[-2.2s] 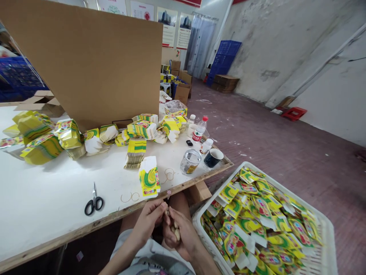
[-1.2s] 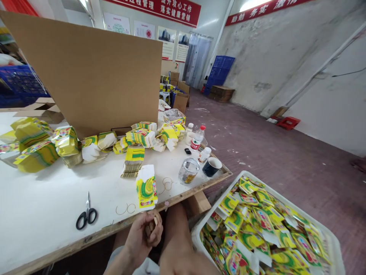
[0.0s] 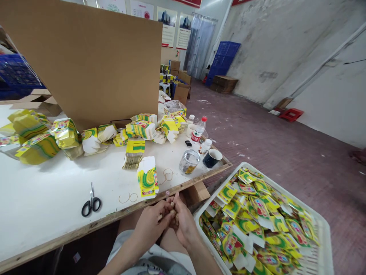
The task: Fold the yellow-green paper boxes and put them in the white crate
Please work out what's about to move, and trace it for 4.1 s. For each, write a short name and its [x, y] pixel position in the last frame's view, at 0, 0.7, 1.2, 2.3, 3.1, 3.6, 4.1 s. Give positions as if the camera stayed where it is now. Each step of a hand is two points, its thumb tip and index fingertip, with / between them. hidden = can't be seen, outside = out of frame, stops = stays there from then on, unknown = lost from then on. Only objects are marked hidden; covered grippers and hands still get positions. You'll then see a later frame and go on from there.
handful of peanuts: [172, 208] [167, 205] [172, 212] [170, 208] [169, 208] [180, 201] [171, 218]
left hand: [173, 215]/[174, 214] [165, 199]/[164, 210] [168, 201]/[167, 214] [170, 202]/[165, 215] [172, 205]/[173, 207] [164, 201]/[162, 210] unknown

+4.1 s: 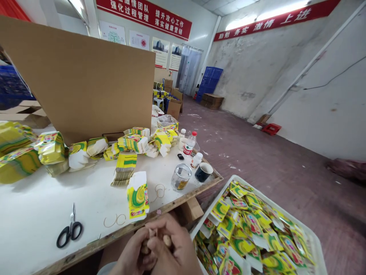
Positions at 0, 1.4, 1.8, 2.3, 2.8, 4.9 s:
handful of peanuts: [160, 241] [197, 209] [195, 214] [182, 225] [179, 227] [186, 217]
right hand: [148, 245]/[143, 231] [199, 208]/[192, 206] [192, 210]/[189, 213] [175, 223]/[176, 229] [177, 227]/[179, 233] [189, 213]/[182, 213]

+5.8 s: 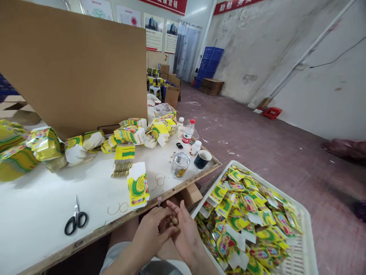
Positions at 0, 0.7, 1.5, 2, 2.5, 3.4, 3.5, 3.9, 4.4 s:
handful of peanuts: [173, 220] [165, 209] [166, 214] [165, 216] [164, 216] [169, 214] [170, 215] [188, 205] [167, 215]
left hand: [173, 228]/[176, 216] [164, 208]/[168, 204] [166, 213]/[171, 219] [164, 212]/[161, 226] [164, 210]/[158, 226] [169, 211]/[165, 223] [170, 212]/[165, 224] [171, 207]/[179, 205] [169, 212]/[171, 216]
right hand: [181, 198]/[168, 202] [164, 209]/[163, 211] [165, 217]/[163, 211] [165, 216]/[164, 220] [164, 217]/[163, 224] [172, 209]/[168, 204] [175, 208]/[170, 203] [188, 203]/[181, 199] [182, 207]/[177, 199]

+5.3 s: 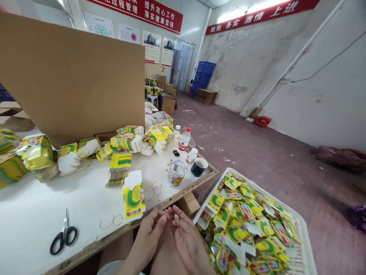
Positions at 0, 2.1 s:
handful of peanuts: [173, 220] [164, 227]

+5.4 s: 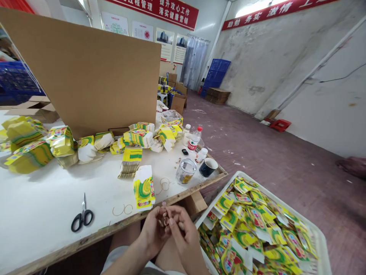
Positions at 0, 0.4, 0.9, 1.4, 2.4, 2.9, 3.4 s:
handful of peanuts: [165, 220] [179, 217] [174, 216] [175, 213] [168, 215] [169, 216] [179, 213]
left hand: [167, 207]/[166, 214] [168, 203]/[168, 212] [177, 211]/[175, 223] [175, 212]/[174, 216] [170, 217]/[170, 226] [169, 214]/[171, 221] [164, 198]/[167, 204]
right hand: [170, 220]/[168, 210] [178, 213]/[175, 213] [179, 216]/[176, 213] [179, 216]/[177, 210] [172, 213]/[169, 227] [188, 201]/[187, 220] [189, 204]/[183, 220]

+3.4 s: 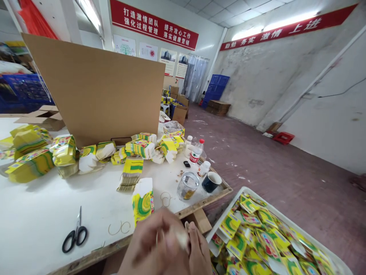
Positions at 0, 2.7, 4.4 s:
flat yellow-green paper box: [143, 200] [143, 200] [166, 223]
left hand: [166, 219]/[168, 227] outside [164, 227]/[157, 205]
right hand: [192, 226]/[185, 245] [187, 232]/[186, 226] unknown

